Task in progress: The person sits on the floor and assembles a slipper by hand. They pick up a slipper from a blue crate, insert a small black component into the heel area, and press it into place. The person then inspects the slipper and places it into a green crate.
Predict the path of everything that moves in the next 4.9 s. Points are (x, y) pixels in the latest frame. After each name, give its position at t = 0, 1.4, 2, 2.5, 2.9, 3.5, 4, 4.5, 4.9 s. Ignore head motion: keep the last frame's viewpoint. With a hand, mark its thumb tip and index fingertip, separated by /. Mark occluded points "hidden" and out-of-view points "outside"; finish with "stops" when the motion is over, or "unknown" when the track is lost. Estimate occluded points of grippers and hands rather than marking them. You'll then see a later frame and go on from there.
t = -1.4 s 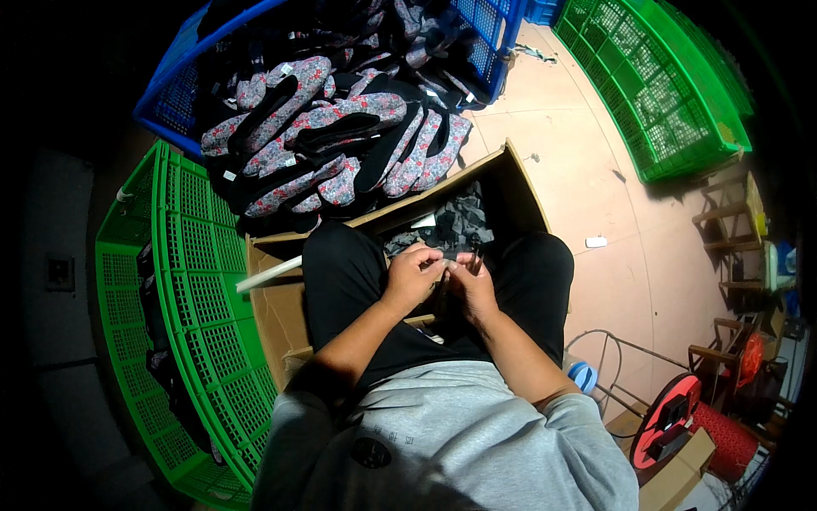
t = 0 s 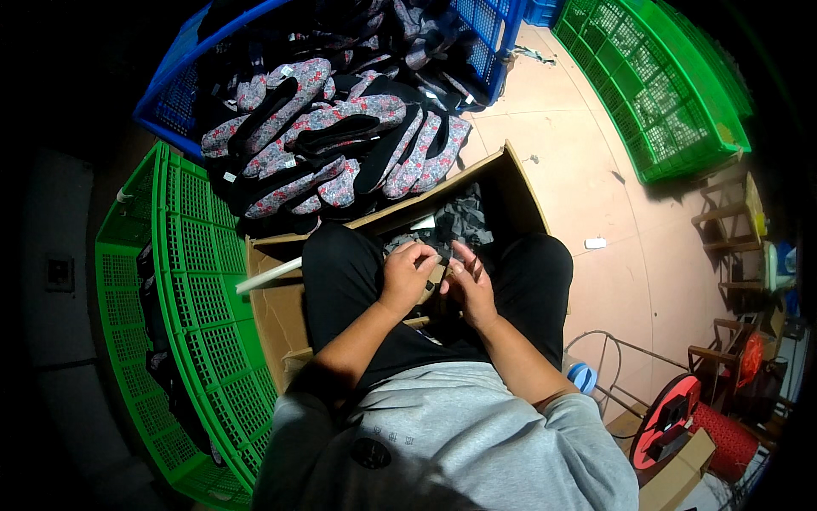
left hand: (436, 258)/(432, 255) (439, 263)/(440, 258) (441, 265)/(440, 265) (444, 266)/(446, 262) (438, 269)/(448, 259) (447, 275)/(447, 268) (446, 273)/(446, 267) (441, 267)/(439, 262) (440, 266)/(435, 260)

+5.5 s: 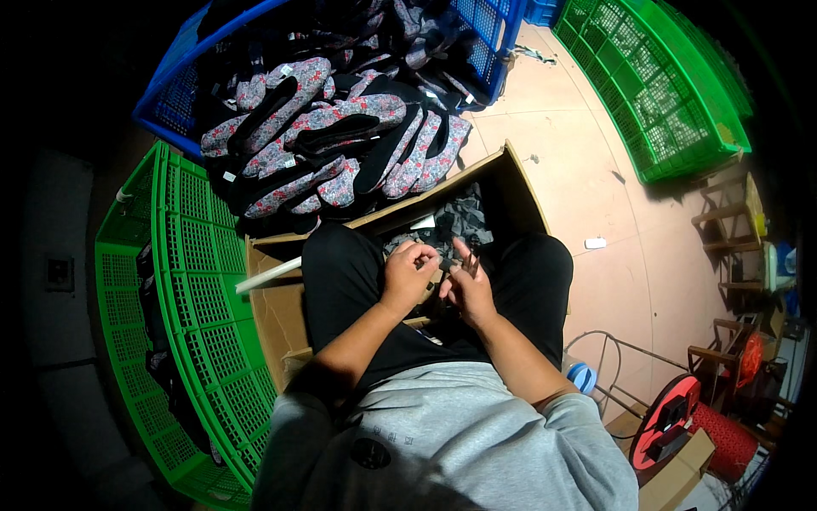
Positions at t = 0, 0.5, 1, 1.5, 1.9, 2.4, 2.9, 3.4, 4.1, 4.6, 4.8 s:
right hand: (454, 268)/(454, 243) (450, 268)/(452, 242) (459, 264)/(447, 250) (451, 270)/(439, 263) (448, 271)/(447, 255) (446, 270)/(449, 267) (451, 265)/(457, 262) (451, 267)/(458, 263) (459, 261)/(458, 253) (454, 265)/(451, 250) (449, 269)/(446, 246)

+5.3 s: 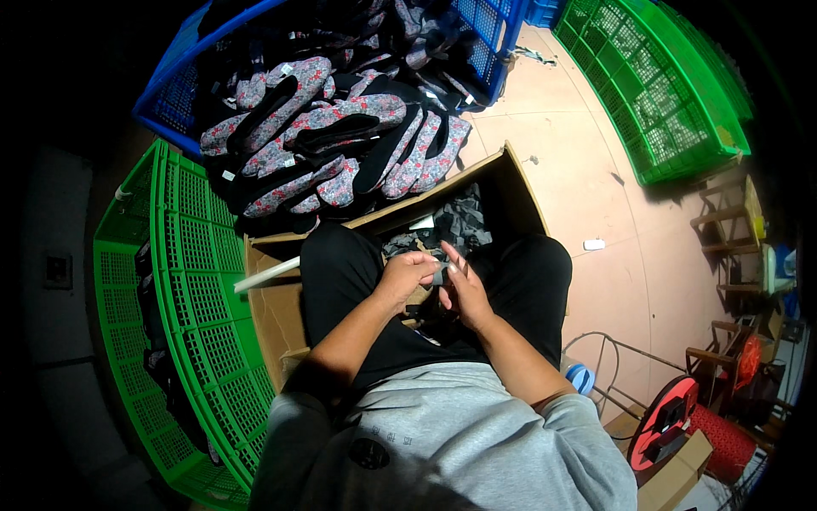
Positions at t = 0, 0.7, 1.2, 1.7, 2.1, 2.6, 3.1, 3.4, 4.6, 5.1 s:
small scissors with red handles: (463, 272) (476, 264) (483, 264) (478, 264) (477, 264) (479, 266) stops
right hand: (450, 266)/(444, 245) (458, 264)/(453, 250) (460, 263)/(463, 257) (459, 265)/(455, 257) (460, 260)/(453, 256) (456, 265)/(458, 257) (454, 265)/(456, 258) (454, 264)/(457, 258) (467, 262)/(467, 251) (464, 262)/(464, 249)

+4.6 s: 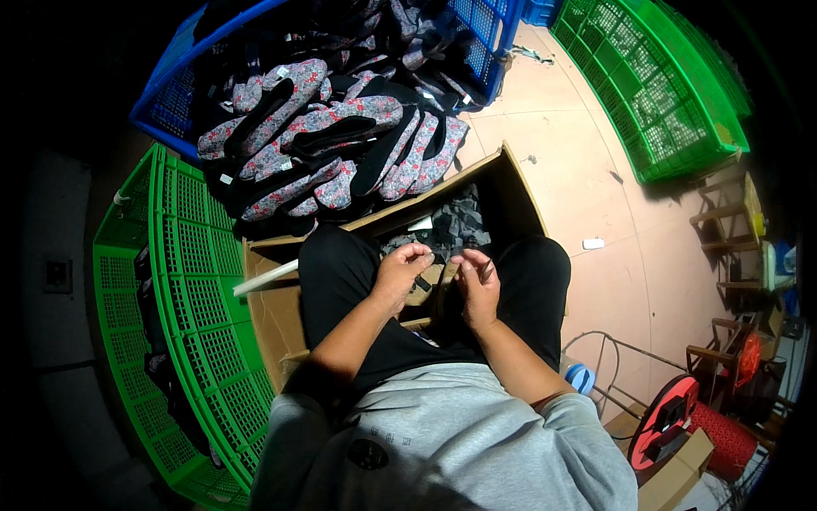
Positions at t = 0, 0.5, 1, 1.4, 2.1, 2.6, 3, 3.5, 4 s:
small scissors with red handles: (483, 271) (480, 272) (464, 274) (461, 274) (461, 273) (465, 270) (471, 269) stops
left hand: (431, 257)/(432, 254) (434, 260)/(433, 257) (433, 260)/(432, 255) (439, 265)/(440, 259) (435, 267)/(435, 262) (441, 270)/(442, 264) (441, 267)/(445, 259) (446, 275)/(447, 268) (445, 275)/(447, 269)
right hand: (466, 263)/(465, 253) (462, 264)/(462, 251) (448, 273)/(451, 246) (444, 278)/(450, 244) (443, 276)/(450, 243) (449, 271)/(450, 246) (458, 271)/(449, 248) stops

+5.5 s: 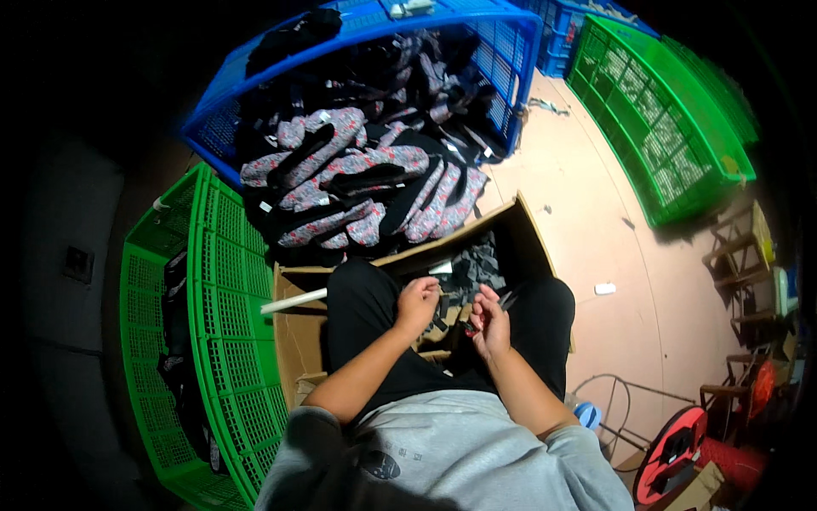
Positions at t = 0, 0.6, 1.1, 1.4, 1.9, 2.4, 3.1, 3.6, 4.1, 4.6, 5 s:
floral slipper with black lining: (414, 197) (414, 189) (381, 208) (361, 268) (378, 350) (386, 342) (374, 365) (373, 369) (372, 366) stops
small black fabric strip: hidden hidden hidden hidden hidden hidden hidden (407, 289) (396, 281) (381, 283) (394, 286)
small scissors with red handles: (488, 316) (482, 315) (482, 315) (479, 312) (421, 329) (430, 327) (418, 347) (428, 302) (416, 282) (404, 267) (418, 261)
left hand: (435, 290)/(434, 281) (409, 219)/(405, 201) (359, 206)/(360, 187) (302, 244)/(305, 222) (393, 278)/(402, 260) (372, 290)/(373, 268) (398, 269)/(403, 274) (400, 274)/(406, 276) (376, 273)/(386, 267) (375, 306)/(372, 298) (389, 308)/(388, 296)
right hand: (485, 297)/(481, 286) (481, 300)/(472, 286) (476, 301)/(468, 287) (469, 301)/(461, 290) (399, 340)/(396, 333) (408, 332)/(407, 330) (395, 352)/(396, 349) (403, 307)/(406, 297) (393, 297)/(391, 293) (382, 284)/(391, 285) (395, 275)/(404, 277)

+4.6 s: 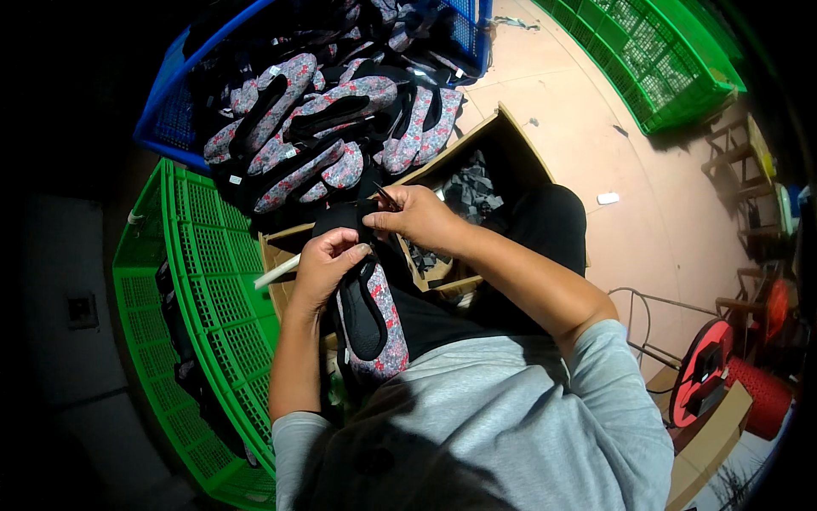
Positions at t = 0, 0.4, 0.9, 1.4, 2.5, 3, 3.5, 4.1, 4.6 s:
small black fabric strip: (365, 222) (381, 222) (376, 213) (374, 215) (384, 227) (381, 230) stops
small scissors with red handles: (387, 198) (401, 189) (402, 187) (399, 185) hidden hidden hidden hidden hidden
left hand: (364, 249)/(361, 241) (380, 248)/(377, 235) (372, 232)/(372, 225) (380, 242)/(368, 246) (366, 220)/(375, 222) (372, 217)/(376, 223) stops
right hand: (366, 222)/(376, 221) (378, 209)/(390, 210) (378, 204)/(385, 204) (374, 203)/(382, 200) (395, 228)/(409, 239) (383, 230)/(400, 238) stops

